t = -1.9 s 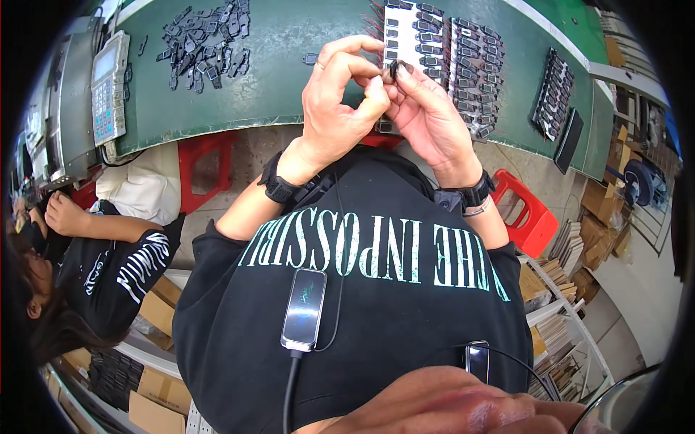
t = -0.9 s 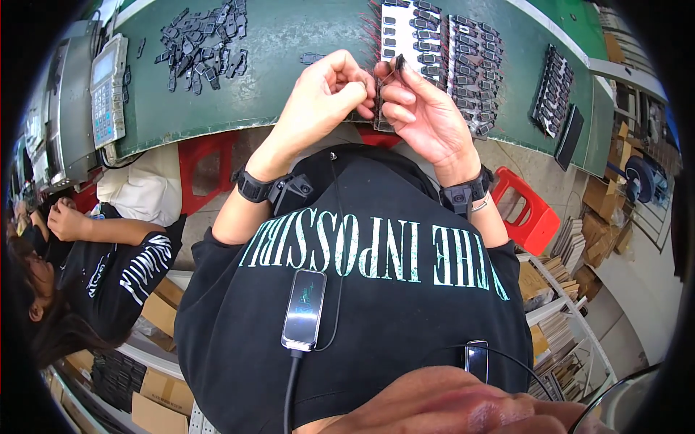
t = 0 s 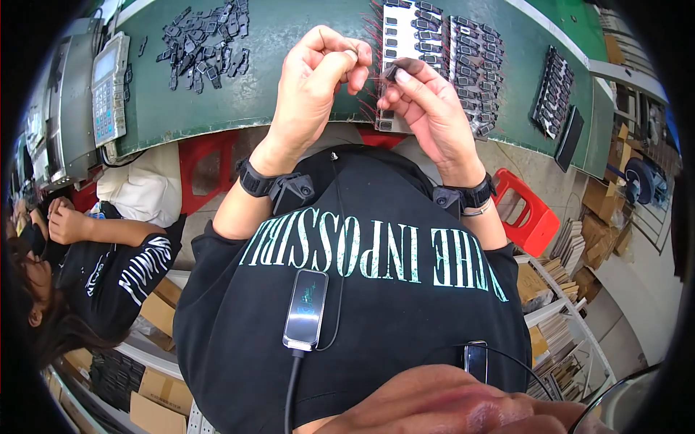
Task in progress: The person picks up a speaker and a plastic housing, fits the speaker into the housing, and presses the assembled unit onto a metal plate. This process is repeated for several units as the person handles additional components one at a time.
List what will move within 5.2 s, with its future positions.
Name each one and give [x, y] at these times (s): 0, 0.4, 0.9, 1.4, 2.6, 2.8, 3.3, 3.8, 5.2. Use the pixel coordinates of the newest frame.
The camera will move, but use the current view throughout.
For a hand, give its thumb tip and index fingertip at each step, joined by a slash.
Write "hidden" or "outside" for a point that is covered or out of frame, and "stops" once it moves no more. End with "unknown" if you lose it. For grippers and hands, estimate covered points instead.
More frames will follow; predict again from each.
small black speaker: [391, 73] [401, 62] [402, 66] [403, 63] [421, 76] [419, 69] [406, 72] [366, 71] [362, 78]
left hand: [351, 53]/[351, 54] [373, 68]/[376, 69] [388, 71]/[387, 65] [381, 72]/[382, 59] [379, 75]/[378, 59] [382, 76]/[379, 66] [390, 78]/[395, 68] [351, 75]/[348, 73] [340, 80]/[340, 78]
right hand: [404, 76]/[390, 63] [417, 66]/[407, 55] [420, 67]/[409, 52] [418, 68]/[405, 56] [433, 77]/[415, 63] [437, 74]/[415, 64] [425, 75]/[407, 67] [380, 71]/[369, 65] [375, 74]/[360, 63]

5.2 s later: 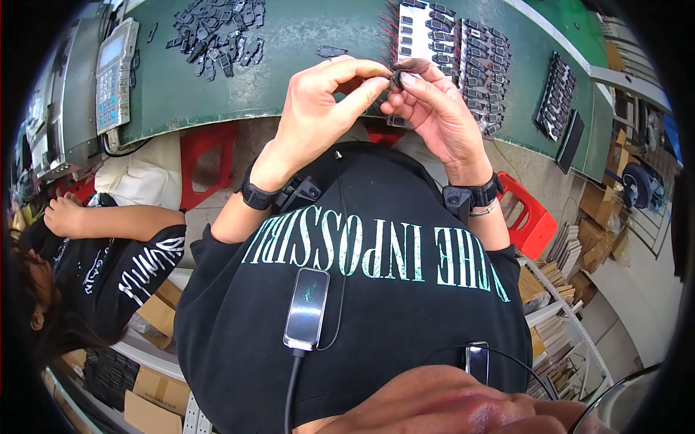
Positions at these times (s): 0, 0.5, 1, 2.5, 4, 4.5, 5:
small black speaker: [397, 80] [401, 110] [387, 132] [464, 76] [442, 34] outside [430, 21]
black plastic housing: [331, 51] [331, 51] [331, 51] [389, 53] [448, 35] outside [435, 22]
left hand: [377, 80]/[376, 79] [377, 107]/[387, 105] [376, 124]/[372, 121] [369, 69]/[367, 48] [423, 32]/[419, 26] outside [418, 13]/[410, 10]
right hand: [412, 78]/[395, 65] [416, 104]/[399, 97] [404, 123]/[386, 112] [474, 78]/[467, 65] [473, 68]/[472, 49] [432, 28]/[433, 16] [512, 50]/[510, 39]

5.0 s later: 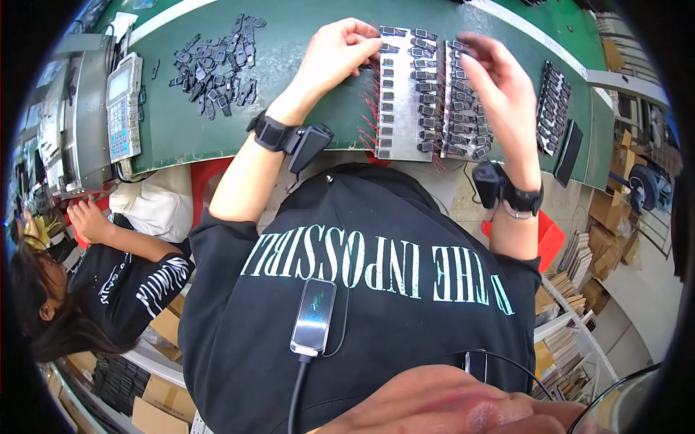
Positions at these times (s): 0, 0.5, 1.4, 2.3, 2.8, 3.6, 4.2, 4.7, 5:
small black speaker: hidden [463, 108] [426, 91] [416, 101] [410, 115] [412, 108] [406, 121] [406, 114] [398, 113]
black plastic housing: hidden hidden [388, 62] [320, 101] stops
left hand: [378, 42]/[374, 38] [353, 20]/[341, 18] [374, 55]/[377, 36] [396, 107]/[398, 97] [392, 114]/[393, 104] [392, 116]/[394, 108] [386, 115]/[387, 115] stops
right hand: [464, 62]/[463, 51] [475, 118]/[474, 102] [440, 99]/[436, 87] [426, 107]/[425, 92] [424, 117]/[420, 109] [424, 114]/[422, 100] [413, 124]/[405, 112] [416, 116]/[406, 106] [410, 115]/[406, 103]

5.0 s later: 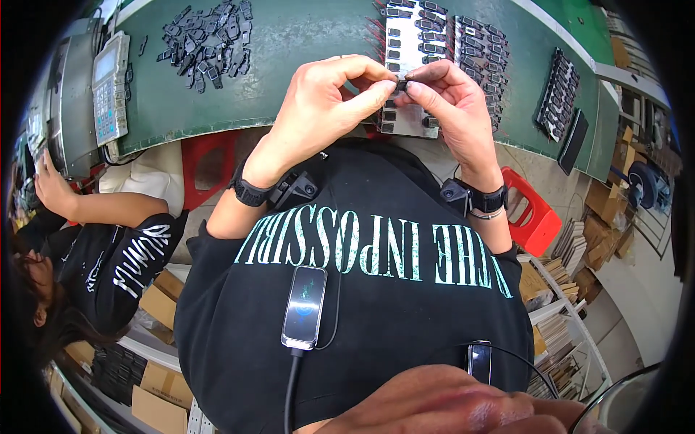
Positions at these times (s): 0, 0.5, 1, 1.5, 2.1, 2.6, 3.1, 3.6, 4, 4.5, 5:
small black speaker: [401, 85] [405, 91] [400, 96] [403, 110] [398, 110] [395, 108] [394, 117] [394, 104] [422, 82] [425, 82] [394, 60]
black plastic housing: [315, 68] [315, 68] [315, 68] [315, 68] [315, 68] [315, 68] [315, 68] [315, 68] [315, 68] [351, 63] [389, 61]
left hand: [385, 87]/[387, 82] [371, 76]/[369, 78] [381, 92]/[390, 81] [389, 105]/[390, 100] [381, 96]/[386, 92] [371, 109]/[381, 101] [374, 118]/[377, 110] [340, 99]/[341, 108] [302, 135]/[285, 135] [319, 61]/[321, 49] [379, 58]/[390, 42]
right hand: [414, 88]/[409, 75] [415, 91]/[403, 81] [411, 95]/[403, 79] [413, 106]/[413, 91] [407, 114]/[421, 101] [410, 112]/[417, 101] [412, 119]/[411, 106] [408, 108]/[403, 91] [435, 87]/[429, 68] [437, 88]/[434, 72] [404, 70]/[406, 54]

